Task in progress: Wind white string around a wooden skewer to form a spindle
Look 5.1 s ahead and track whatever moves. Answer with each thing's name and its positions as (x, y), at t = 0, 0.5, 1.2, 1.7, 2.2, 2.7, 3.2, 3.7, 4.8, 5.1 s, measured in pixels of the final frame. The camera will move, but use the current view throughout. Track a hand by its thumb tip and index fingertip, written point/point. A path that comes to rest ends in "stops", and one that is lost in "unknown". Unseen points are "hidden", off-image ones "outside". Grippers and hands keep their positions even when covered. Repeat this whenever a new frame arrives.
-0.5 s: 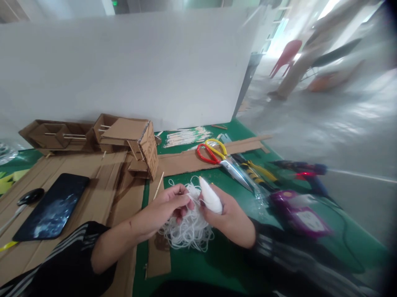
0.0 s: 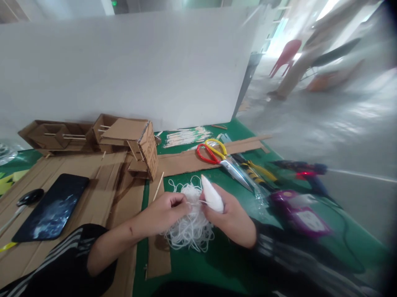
wooden skewer wound with white string: (213, 196) (214, 196) (212, 195) (216, 196) (212, 200) (217, 197) (210, 201) (213, 198) (208, 203) (214, 207)
left hand: (194, 205)/(186, 214) (188, 198)/(199, 199) (199, 208)/(201, 194) (197, 206)/(200, 198) (194, 198)/(192, 203) (195, 206)/(191, 206) (196, 202)/(187, 205) (199, 205)/(202, 204) (190, 192)/(194, 188) (190, 194)/(192, 187)
right hand: (203, 205)/(204, 201) (202, 205)/(204, 200) (197, 204)/(199, 201) (199, 203)/(203, 204) (196, 210)/(201, 212) (200, 204)/(202, 205) (195, 211)/(199, 208) (199, 208)/(202, 210) (195, 214)/(197, 212) (210, 215)/(213, 214)

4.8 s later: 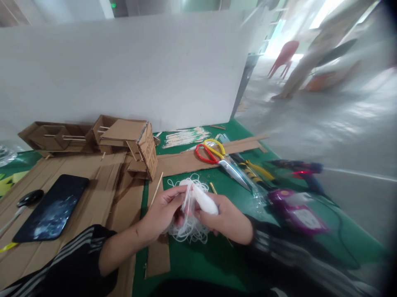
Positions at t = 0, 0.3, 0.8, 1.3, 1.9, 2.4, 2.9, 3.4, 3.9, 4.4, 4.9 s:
wooden skewer wound with white string: (206, 202) (213, 206) (204, 211) (198, 212) (196, 211) (190, 200) (189, 198) (183, 191) (184, 196) (186, 203) (186, 188)
left hand: (188, 192)/(192, 187) (189, 194)/(191, 187) (201, 217)/(198, 206) (202, 219)/(201, 209) (199, 218)/(196, 205) (191, 202)/(187, 197) (187, 194)/(184, 194) (171, 171)/(171, 179) unknown
right hand: (193, 213)/(196, 212) (209, 214)/(211, 213) (199, 220)/(204, 215) (208, 212)/(210, 220) (211, 202)/(212, 207) (207, 210)/(203, 194) (210, 211)/(204, 218) (221, 220)/(216, 227) (229, 232)/(224, 234) (198, 238)/(198, 207) (220, 202)/(224, 212)

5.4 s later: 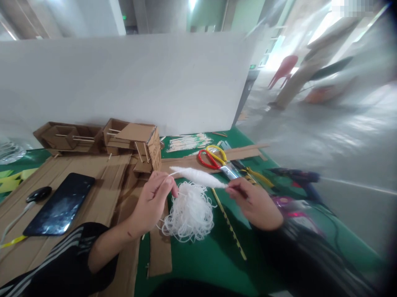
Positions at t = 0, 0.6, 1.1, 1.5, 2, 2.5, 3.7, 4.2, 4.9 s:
wooden skewer wound with white string: (200, 177) (197, 179) (201, 174) (197, 178) (192, 188) (189, 186) (192, 187) (195, 192) (203, 190)
tangled bundle of white string: (189, 213) (189, 213) (189, 213) (189, 213) (189, 213) (189, 213) (189, 213) (189, 213) (201, 217)
left hand: (171, 177)/(174, 199) (216, 252)/outside (204, 232)/(203, 279) (193, 210)/(193, 249) (192, 197)/(189, 188) (190, 192)/(186, 184) (190, 194)/(185, 182) (194, 207)/(188, 193) (197, 216)/(195, 215)
right hand: (227, 188)/(228, 191) (229, 185)/(228, 185) (230, 184)/(228, 183) (232, 187)/(227, 190) (227, 195)/(224, 209) (229, 195)/(227, 199) (227, 193)/(224, 190) (197, 203)/(196, 190) (200, 208)/(200, 198)

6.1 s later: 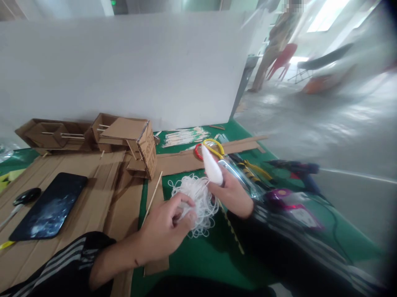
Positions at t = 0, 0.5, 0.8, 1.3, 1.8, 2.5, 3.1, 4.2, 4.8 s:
wooden skewer wound with white string: (212, 167) (219, 163) (220, 168) (213, 176) (217, 171) (203, 177) stops
tangled bundle of white string: (195, 205) (196, 204) (196, 205) (191, 201) (191, 201) (188, 215) (186, 210) (191, 220) (188, 218)
left hand: (192, 214)/(190, 210) (187, 207)/(192, 203) (190, 206)/(189, 205) (198, 224)/(201, 231) (191, 231)/(198, 244) (186, 196)/(186, 197) (178, 184)/(184, 188) (193, 200)/(186, 199) (183, 190)/(181, 191)
right hand: (207, 182)/(206, 171) (212, 177)/(211, 165) (207, 184)/(208, 176) (205, 187)/(202, 182) (210, 185)/(205, 180) (191, 203)/(199, 183) (201, 196)/(197, 180) (196, 197)/(200, 189) (198, 200)/(198, 187)

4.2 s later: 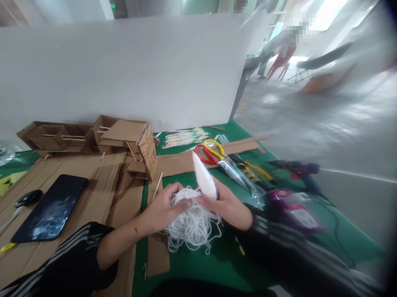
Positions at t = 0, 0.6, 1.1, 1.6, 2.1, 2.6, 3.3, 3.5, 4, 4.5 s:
wooden skewer wound with white string: (205, 178) (205, 179) (206, 179) (204, 180) (204, 180) (204, 183) (207, 181) (208, 179) (214, 181) (217, 176)
tangled bundle of white string: (191, 221) (188, 220) (189, 221) (188, 220) (188, 228) (189, 228) (189, 227) (189, 228) (191, 230) (192, 230)
left hand: (193, 201)/(186, 200) (183, 191)/(181, 192) (186, 192)/(184, 200) (184, 193)/(180, 192) (189, 192)/(194, 197) (189, 199)/(192, 196) (185, 197)/(182, 198) (185, 193)/(183, 201) (189, 200)/(186, 204) (189, 204)/(186, 202)
right hand: (196, 198)/(200, 190) (198, 201)/(198, 188) (200, 199)/(199, 187) (197, 199)/(197, 187) (198, 199)/(198, 187) (193, 203)/(197, 190) (199, 200)/(202, 193) (198, 198)/(201, 191) (201, 198)/(204, 194) (202, 193)/(206, 185)

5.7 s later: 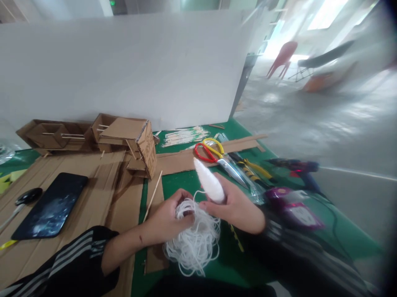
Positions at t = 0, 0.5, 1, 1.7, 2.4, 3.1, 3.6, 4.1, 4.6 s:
wooden skewer wound with white string: (210, 183) (199, 194) (201, 189) (206, 181) (232, 213) (241, 213) (246, 208) (221, 218) (218, 212)
tangled bundle of white string: (194, 236) (191, 235) (189, 226) (189, 234) (185, 231) (194, 251) (198, 255) (195, 259) (194, 255)
left hand: (194, 217)/(192, 203) (190, 207)/(187, 197) (184, 196)/(179, 190) (185, 209)/(181, 199) (188, 194)/(186, 202) (204, 253)/(200, 215) (200, 238)/(204, 216) (202, 218)/(203, 216) (202, 234)/(202, 212)
right hand: (199, 203)/(205, 191) (198, 213)/(196, 199) (198, 211)/(192, 192) (198, 200)/(201, 189) (241, 225)/(233, 213) (252, 222)/(243, 212) (249, 222)/(242, 209) (206, 238)/(206, 228) (203, 228)/(204, 225)

